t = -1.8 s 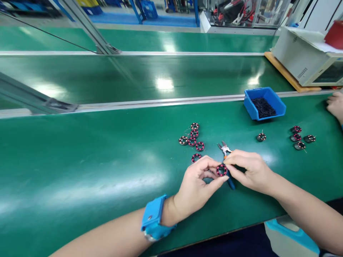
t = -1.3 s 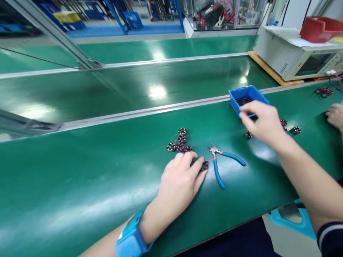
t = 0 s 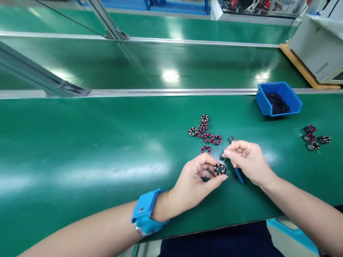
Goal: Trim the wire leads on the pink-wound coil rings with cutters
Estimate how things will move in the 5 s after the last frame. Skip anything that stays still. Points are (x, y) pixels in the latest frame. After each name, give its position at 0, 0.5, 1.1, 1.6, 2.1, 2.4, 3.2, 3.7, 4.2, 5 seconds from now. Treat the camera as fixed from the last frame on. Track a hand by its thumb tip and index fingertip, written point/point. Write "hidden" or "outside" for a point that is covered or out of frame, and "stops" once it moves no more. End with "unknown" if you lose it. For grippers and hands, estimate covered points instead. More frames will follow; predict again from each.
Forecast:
copper and pink coil ring: (220, 169) (218, 169) (219, 170) (221, 173) (223, 178) (225, 179) (227, 173) (226, 167) (224, 162) (217, 165)
left hand: (227, 177)/(220, 170) (227, 178)/(219, 170) (226, 179)/(221, 171) (226, 181)/(224, 176) (227, 188)/(230, 177) (236, 210)/(227, 178) (205, 169)/(195, 186) (198, 156)/(195, 172) (221, 174)/(210, 157) (226, 167)/(225, 162)
right hand: (222, 153)/(226, 154) (221, 158)/(228, 158) (232, 164)/(224, 161) (228, 169)/(225, 174) (229, 177)/(224, 174) (228, 185)/(224, 172) (225, 174)/(224, 168) (224, 169)/(224, 164) (223, 163)/(224, 159) (219, 167)/(223, 164)

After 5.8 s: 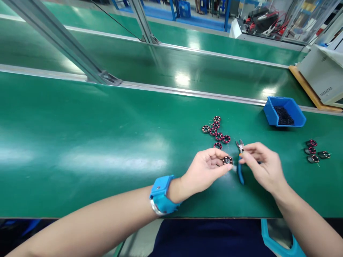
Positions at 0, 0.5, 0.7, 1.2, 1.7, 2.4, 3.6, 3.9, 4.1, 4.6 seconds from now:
blue-handled cutters: (242, 152) (250, 158) (253, 149) (250, 167) (249, 161) (248, 152) (238, 144) (238, 144) (237, 144) (236, 146)
copper and pink coil ring: (227, 161) (222, 167) (222, 169) (222, 169) (209, 169) (158, 131) stops
pink-wound coil ring: (218, 146) (218, 146) (218, 146) (218, 146) (218, 146) (218, 150) (231, 153) (231, 153) (230, 153) (229, 156)
left hand: (234, 169)/(229, 160) (231, 177)/(228, 166) (229, 180)/(228, 168) (229, 180)/(228, 168) (210, 175)/(213, 165) (215, 155)/(216, 156) (220, 130)/(214, 133) (235, 146)/(225, 150) (217, 130)/(210, 134) (224, 128)/(215, 137)
right hand: (237, 158)/(241, 154) (258, 174)/(249, 152) (254, 161)/(246, 152) (254, 179)/(245, 175) (251, 170)/(243, 170) (246, 159)/(243, 160) (226, 161)/(228, 146) (226, 163)/(229, 146) (226, 162)/(229, 147) (225, 165)/(226, 149)

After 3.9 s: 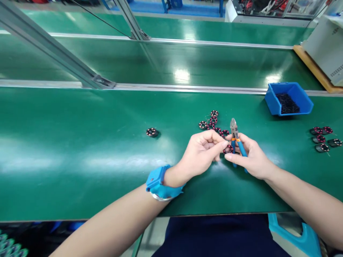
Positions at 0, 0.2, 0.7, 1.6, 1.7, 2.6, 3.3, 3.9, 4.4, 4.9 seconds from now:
blue-handled cutters: (236, 138) (235, 139) (234, 141) (237, 138) (237, 139) (241, 162) (240, 164) (240, 166) (239, 162) (237, 165)
pink-wound coil ring: (228, 149) (228, 149) (226, 153) (227, 146) (227, 146) (213, 162) stops
left hand: (231, 142)/(222, 147) (210, 126)/(204, 131) (217, 123)/(210, 133) (235, 148)/(232, 140) (234, 149)/(232, 142) (220, 163)/(223, 159) (219, 168)/(224, 163) stops
right hand: (223, 160)/(227, 142) (224, 158)/(226, 142) (223, 162)/(224, 144) (223, 157)/(229, 139) (223, 159)/(229, 139) (241, 174)/(236, 173) unknown

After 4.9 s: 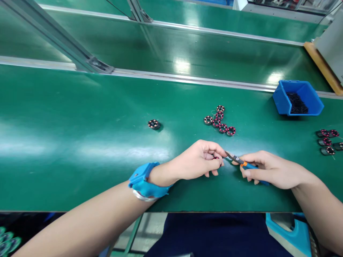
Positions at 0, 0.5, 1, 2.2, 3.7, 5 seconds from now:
blue-handled cutters: (243, 163) (243, 164) (243, 166) (251, 151) (256, 128) (249, 162)
pink-wound coil ring: (218, 161) (218, 161) (216, 165) (164, 129) stops
copper and pink coil ring: (208, 120) (208, 120) (208, 120) (207, 119) (232, 163) (225, 163)
left hand: (225, 164)/(227, 160) (225, 165)/(228, 160) (226, 172)/(229, 167) (210, 127)/(209, 116) (239, 174)/(230, 162) (235, 173)/(232, 162)
right hand: (242, 175)/(241, 179) (242, 174)/(247, 180) (242, 178)/(242, 180) (248, 161)/(241, 159) (242, 143)/(244, 133) (248, 174)/(244, 174)

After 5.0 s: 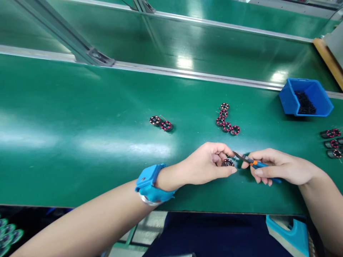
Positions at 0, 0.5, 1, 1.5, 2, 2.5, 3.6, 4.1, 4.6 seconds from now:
blue-handled cutters: (254, 163) (253, 164) (254, 165) (253, 165) (254, 160) (254, 159) (269, 129) (270, 130) (254, 139)
copper and pink coil ring: (228, 163) (228, 163) (228, 163) (228, 163) (228, 163) (227, 157) (201, 143) (172, 118) (172, 118)
pink-wound coil ring: (220, 122) (220, 122) (220, 122) (220, 122) (220, 122) (220, 122) (220, 122) (220, 123) (242, 145)
left hand: (238, 174)/(236, 162) (239, 174)/(237, 162) (238, 173)/(237, 162) (238, 173)/(236, 162) (238, 173)/(237, 161) (237, 165)/(233, 156) (207, 147)/(205, 141) (219, 128)/(218, 122) (243, 149)/(231, 147)
right hand: (252, 175)/(247, 174) (252, 177)/(251, 177) (252, 177)/(254, 178) (250, 177)/(250, 178) (250, 171)/(247, 173) (252, 169)/(243, 167) (255, 139)/(257, 130) (257, 141)/(258, 132) (242, 162)/(243, 141)

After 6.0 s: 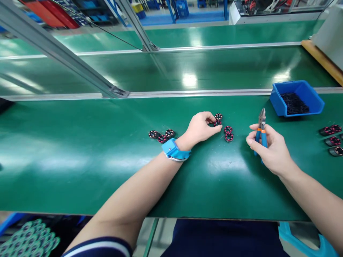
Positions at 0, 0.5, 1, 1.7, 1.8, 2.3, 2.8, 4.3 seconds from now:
blue-handled cutters: (262, 131) (247, 142) (252, 139) (251, 141) (255, 136) (259, 133) (250, 139) (248, 142)
pink-wound coil ring: (218, 123) (234, 153) (238, 148) (222, 149) (205, 146) (197, 142) (188, 137) (188, 137)
copper and pink coil ring: (219, 116) (219, 116) (219, 116) (219, 116) (219, 116) (218, 117) (240, 154) (232, 159)
left hand: (221, 128)/(216, 125) (239, 170)/(233, 155) (215, 142)/(214, 146) (222, 154)/(220, 147) (207, 151)/(206, 144) (224, 121)/(217, 117) (244, 170)/(235, 153) (238, 169)/(232, 156)
right hand: (247, 140)/(251, 130) (235, 158)/(236, 146) (237, 152)/(240, 140) (236, 149)/(239, 143) (241, 144)/(243, 139) (246, 138)/(248, 134) (236, 156)/(240, 143) (233, 157)/(238, 143)

